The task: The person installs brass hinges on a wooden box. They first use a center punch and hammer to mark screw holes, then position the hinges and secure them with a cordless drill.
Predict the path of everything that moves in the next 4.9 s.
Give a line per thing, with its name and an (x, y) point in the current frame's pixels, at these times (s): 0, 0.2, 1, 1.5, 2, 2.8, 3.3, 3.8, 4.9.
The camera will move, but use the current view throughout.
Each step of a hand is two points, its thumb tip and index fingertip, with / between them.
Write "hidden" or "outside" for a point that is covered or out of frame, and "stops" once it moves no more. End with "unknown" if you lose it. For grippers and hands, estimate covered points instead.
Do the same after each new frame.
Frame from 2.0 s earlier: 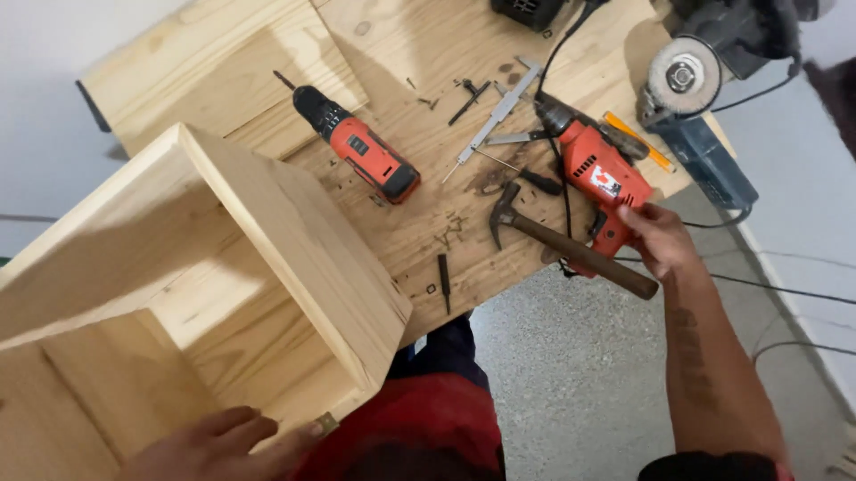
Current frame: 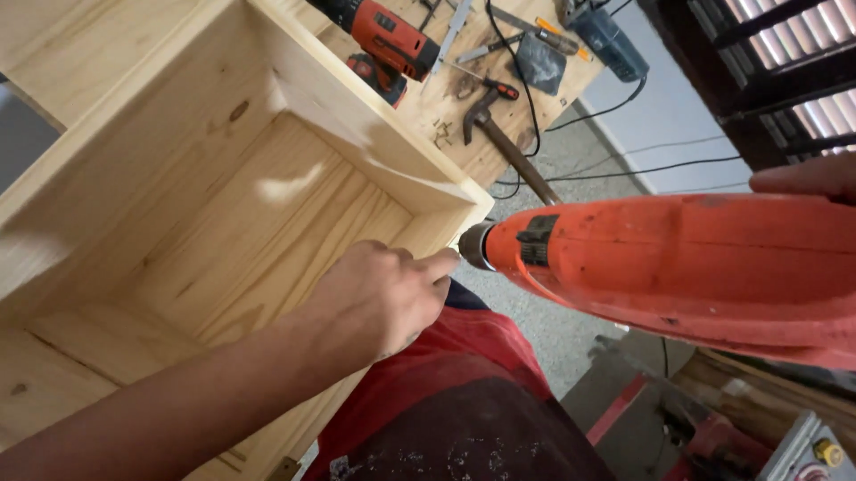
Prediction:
orange corded drill: (682, 267) (670, 262) (666, 259) (660, 255) (650, 267) (640, 270) (728, 192) (797, 132) (548, 75)
left hand: (408, 286)/(413, 296) (405, 287)/(410, 296) (404, 292)/(410, 302) (416, 299)/(402, 319) (417, 299)/(405, 319) (418, 303)/(408, 317) (408, 291)/(413, 299) (441, 296)/(428, 303) (416, 301)/(445, 269)
right hand: (819, 339)/(774, 336) (789, 351)/(751, 344) unknown

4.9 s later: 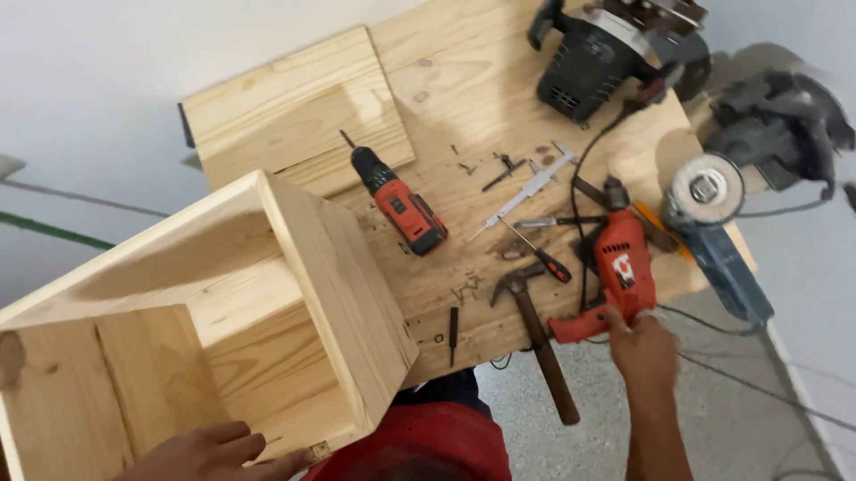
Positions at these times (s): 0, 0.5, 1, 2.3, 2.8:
left hand: (261, 467)/(306, 451) outside/(303, 450) (261, 477)/(287, 448) (270, 478)/(286, 468) outside/(283, 462)
right hand: (618, 306)/(636, 325) (463, 178)/(475, 177) (478, 196)/(478, 194) (286, 447)/(284, 445) (285, 445)/(285, 445)

